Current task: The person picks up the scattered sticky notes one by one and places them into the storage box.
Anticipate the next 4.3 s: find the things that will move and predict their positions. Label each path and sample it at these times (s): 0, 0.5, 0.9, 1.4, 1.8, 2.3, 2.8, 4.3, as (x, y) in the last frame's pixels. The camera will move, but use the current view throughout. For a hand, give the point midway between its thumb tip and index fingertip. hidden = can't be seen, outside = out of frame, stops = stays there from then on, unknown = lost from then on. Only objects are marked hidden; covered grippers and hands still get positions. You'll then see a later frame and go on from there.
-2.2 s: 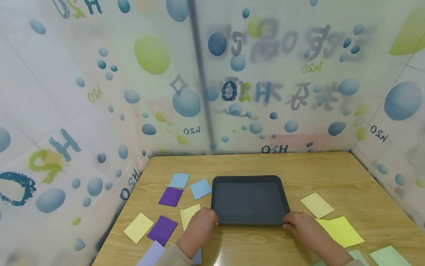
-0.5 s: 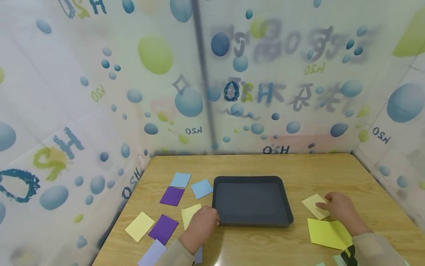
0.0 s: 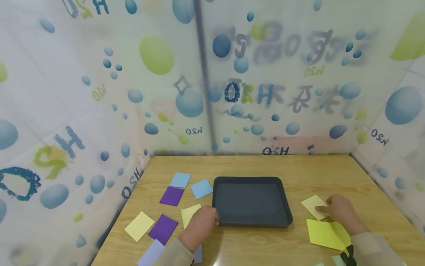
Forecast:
pale yellow sticky note: (316, 207) (316, 206) (316, 205) (316, 205) (314, 204) (310, 202) (303, 196) (276, 205)

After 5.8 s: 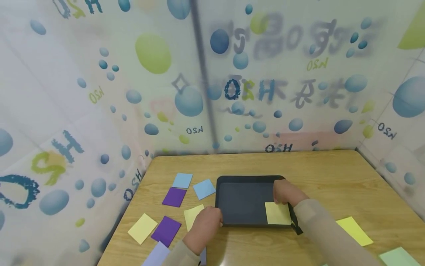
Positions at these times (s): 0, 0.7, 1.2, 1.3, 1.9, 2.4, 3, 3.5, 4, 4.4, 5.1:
right hand: (277, 199) (275, 202) (275, 201) (275, 202) (272, 201) (272, 199) (279, 200) (290, 205) (298, 208) (307, 212) (315, 223)

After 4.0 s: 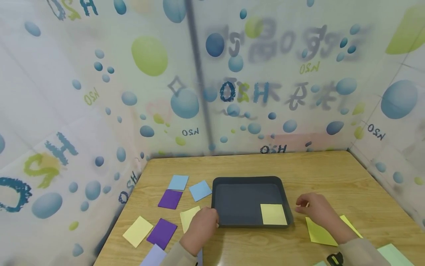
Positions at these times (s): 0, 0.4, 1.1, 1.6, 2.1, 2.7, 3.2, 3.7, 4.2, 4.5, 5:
bright yellow sticky note: (321, 233) (321, 233) (321, 233) (323, 231) (323, 228) (322, 224) (319, 220) (315, 214) (309, 207) (305, 205) (300, 199)
right hand: (293, 208) (301, 211) (310, 222) (311, 222) (312, 217) (314, 210) (314, 208) (312, 202) (305, 196) (301, 194) (295, 189)

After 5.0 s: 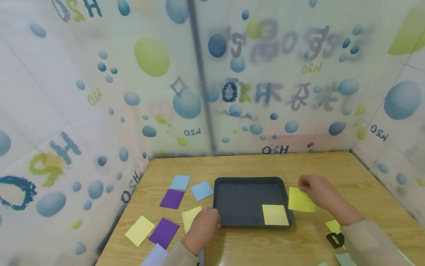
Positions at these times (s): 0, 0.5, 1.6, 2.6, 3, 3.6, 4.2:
bright yellow sticky note: (301, 199) (296, 195) (281, 192) (271, 192) stops
right hand: (297, 190) (291, 186) (276, 182) (266, 182) (265, 185) stops

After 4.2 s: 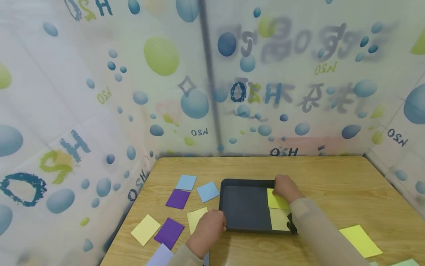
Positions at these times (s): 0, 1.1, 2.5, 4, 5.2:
bright yellow sticky note: (361, 241) (361, 241) (361, 241) (361, 241) (367, 247)
right hand: (273, 191) (273, 191) (285, 198) (319, 214) (340, 228)

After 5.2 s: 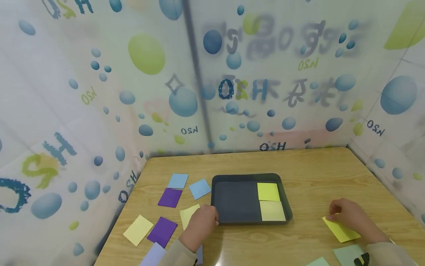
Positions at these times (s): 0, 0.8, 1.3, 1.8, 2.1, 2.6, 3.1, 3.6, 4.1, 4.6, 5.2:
bright yellow sticky note: (342, 229) (342, 229) (342, 228) (338, 220) (334, 214) (322, 207) (304, 199) (290, 194) (278, 192) (270, 192) (267, 192)
right hand: (325, 216) (326, 215) (329, 213) (329, 206) (327, 202) (315, 195) (298, 188) (284, 184) (273, 182) (266, 183) (263, 184)

